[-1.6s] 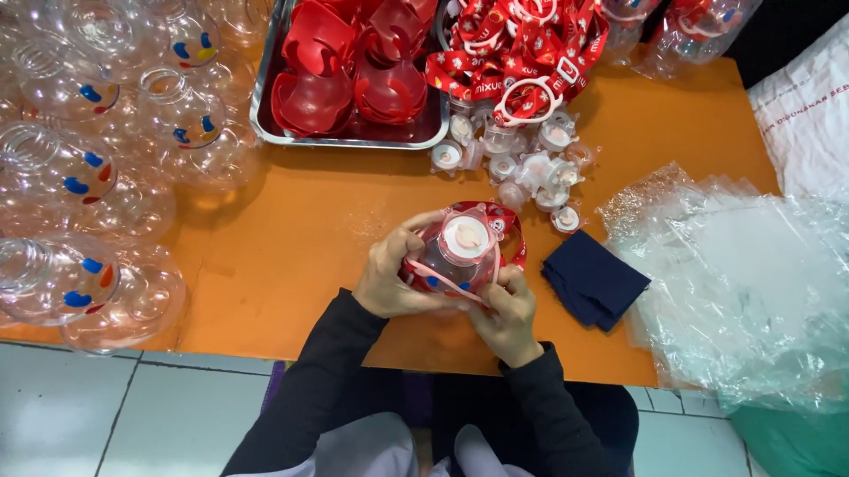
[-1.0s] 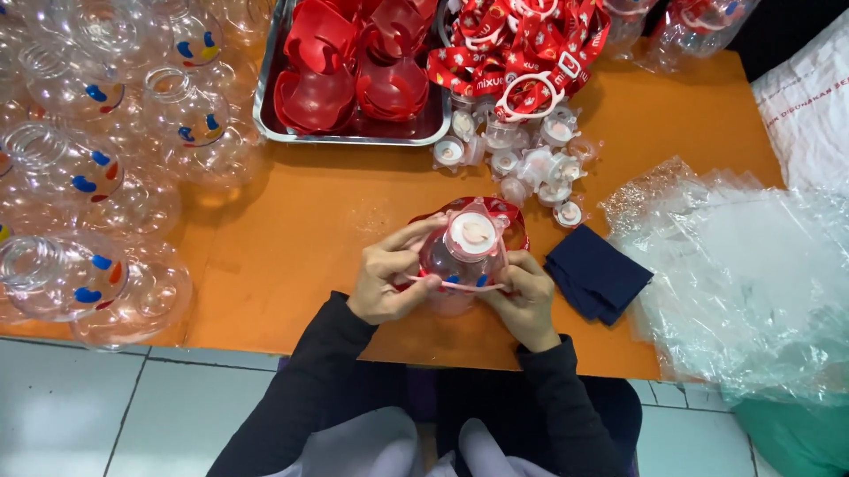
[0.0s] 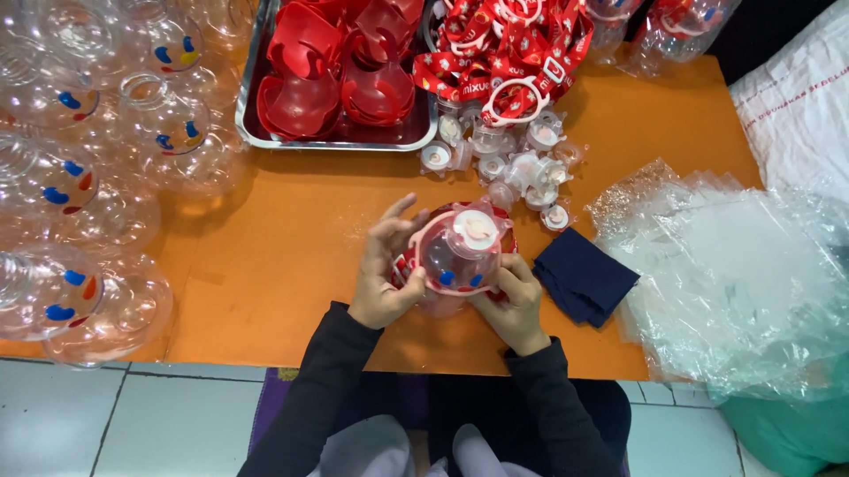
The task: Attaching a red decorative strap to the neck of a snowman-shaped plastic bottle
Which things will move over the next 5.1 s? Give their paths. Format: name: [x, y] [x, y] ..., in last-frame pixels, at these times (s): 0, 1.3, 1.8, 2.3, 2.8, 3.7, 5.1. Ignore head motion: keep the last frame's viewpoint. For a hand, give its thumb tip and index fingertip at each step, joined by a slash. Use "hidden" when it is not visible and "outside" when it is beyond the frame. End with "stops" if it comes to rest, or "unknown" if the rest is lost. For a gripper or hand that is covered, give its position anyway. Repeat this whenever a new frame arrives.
clear snowman-shaped plastic bottle: [458, 260] [458, 260] [459, 259] [459, 258] [459, 261] [454, 262] [448, 243]
left hand: [428, 267]/[412, 226] [418, 258]/[443, 217] [484, 297]/[444, 218] [483, 297]/[444, 218] [482, 300]/[445, 221] [473, 301]/[435, 228] [463, 281]/[416, 232]
right hand: [460, 281]/[491, 294] [502, 270]/[525, 256] [507, 263]/[523, 262] [500, 210]/[467, 208] [469, 200]/[456, 233] [471, 203]/[462, 222] [480, 265]/[486, 221]

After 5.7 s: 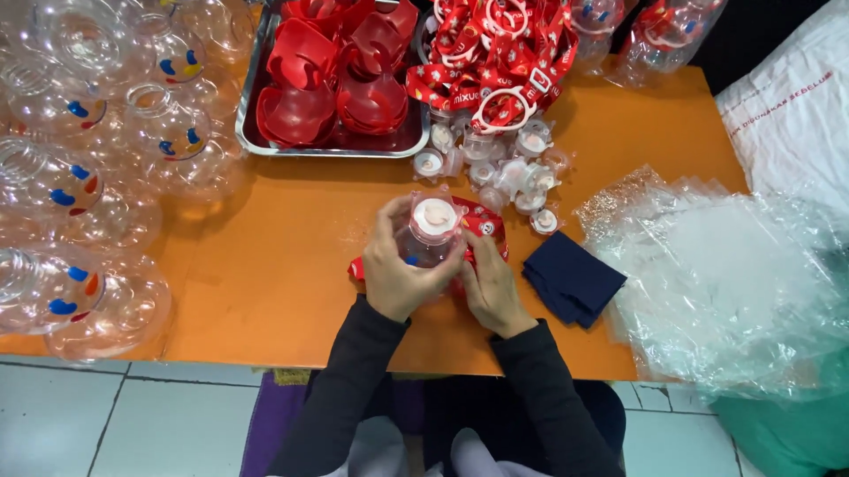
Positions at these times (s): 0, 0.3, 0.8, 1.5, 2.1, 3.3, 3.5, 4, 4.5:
red printed strap with pink ring: [475, 235] [475, 239] [472, 247] [470, 250] [473, 253] [478, 258] [476, 257] [473, 266] [476, 265]
left hand: [470, 247]/[416, 193] [476, 267]/[418, 212] [463, 253]/[402, 203] [465, 248]/[407, 201] [464, 250]/[407, 197] [476, 255]/[426, 200] [473, 262]/[421, 202] stops
right hand: [465, 260]/[458, 230] [463, 268]/[462, 263] [465, 257]/[467, 253] [467, 220]/[462, 251] [472, 226]/[485, 254] [494, 226]/[503, 247] [484, 227]/[485, 250] [478, 211]/[462, 236] [486, 215]/[491, 231]

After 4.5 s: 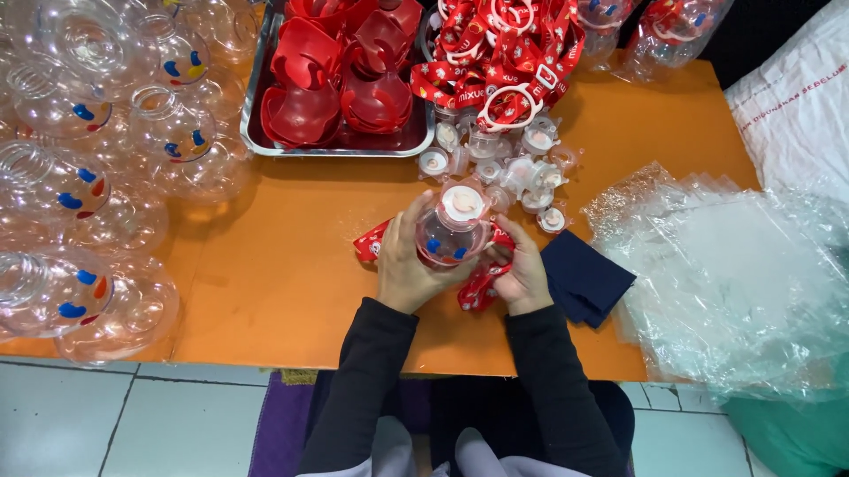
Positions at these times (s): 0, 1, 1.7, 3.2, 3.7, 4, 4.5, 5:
clear snowman-shaped plastic bottle: [451, 235] [458, 237] [458, 240] [432, 239] [446, 258] [442, 257] [445, 251] [447, 252]
red printed strap with pink ring: [484, 262] [421, 244] [415, 248] [474, 260] [487, 268] [484, 268] [488, 265] [483, 270]
left hand: [477, 262]/[429, 194] [400, 233]/[399, 211] [421, 234]/[413, 258] [463, 270]/[409, 194] [471, 280]/[431, 212] [469, 280]/[425, 211] [470, 277]/[425, 207] [471, 293]/[418, 206]
right hand: [495, 212]/[499, 228] [441, 271]/[498, 206] [431, 273]/[485, 201] [494, 223]/[471, 237] [486, 232]/[489, 265] [486, 232]/[482, 246] [504, 227]/[499, 239] [503, 252]/[488, 214]

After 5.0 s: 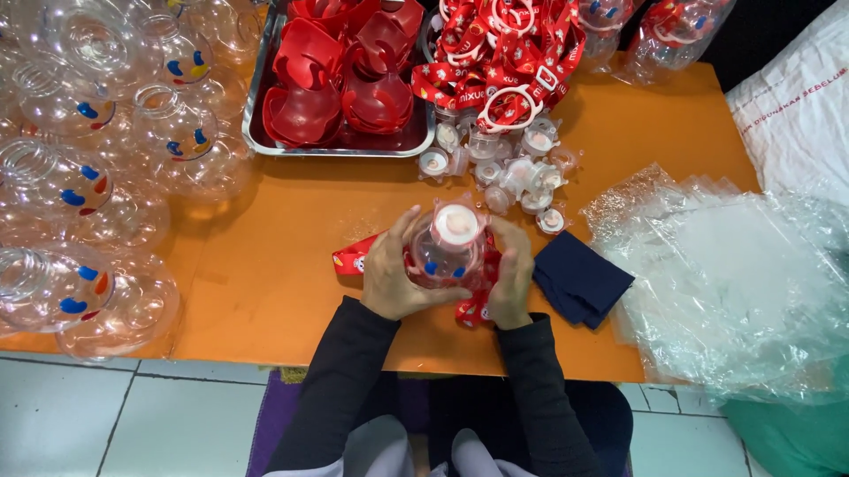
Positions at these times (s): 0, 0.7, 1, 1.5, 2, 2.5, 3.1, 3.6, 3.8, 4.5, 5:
clear snowman-shaped plastic bottle: [444, 252] [446, 241] [448, 240] [453, 238] [444, 227] [444, 228] [440, 230] [441, 230] [447, 226] [445, 206] [465, 216]
red printed strap with pink ring: [480, 270] [447, 267] [446, 267] [447, 268] [441, 253] [441, 250] [439, 253] [439, 253] [442, 249] [441, 219] [442, 228]
left hand: [468, 293]/[415, 206] [423, 261]/[421, 216] [427, 260]/[424, 216] [444, 264]/[425, 214] [421, 240]/[403, 220] [416, 237]/[406, 213] [429, 248]/[415, 215] [430, 264]/[398, 205] [453, 292]/[411, 213] [456, 278]/[404, 199] [456, 287]/[417, 200]
right hand: [500, 252]/[485, 215] [439, 271]/[455, 214] [437, 274]/[458, 218] [482, 253]/[471, 211] [443, 263]/[463, 212] [446, 258]/[460, 210] [459, 248]/[455, 216] [456, 251]/[458, 214] [471, 243]/[474, 209] [446, 266]/[484, 202] [446, 274]/[487, 202]

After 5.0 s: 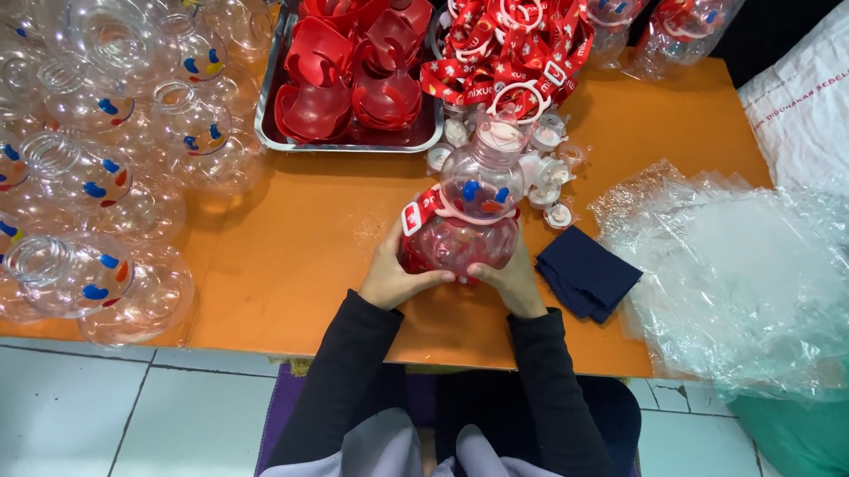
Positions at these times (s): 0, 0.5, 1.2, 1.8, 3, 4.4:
clear snowman-shaped plastic bottle: [471, 209] [497, 198] [570, 179] [572, 182] [468, 206] [441, 230]
red printed strap with pink ring: [448, 221] [399, 216] [444, 204] [448, 196] [427, 213] [406, 231]
left hand: [462, 279]/[424, 193] [344, 197]/[354, 193] [338, 206]/[330, 188] [332, 204]/[325, 191] [447, 254]/[411, 197] [446, 277]/[414, 194]
right hand: [452, 266]/[493, 196] [467, 256]/[516, 194] [533, 216]/[573, 182] [519, 213]/[575, 187] [451, 265]/[497, 208] [477, 255]/[512, 199]

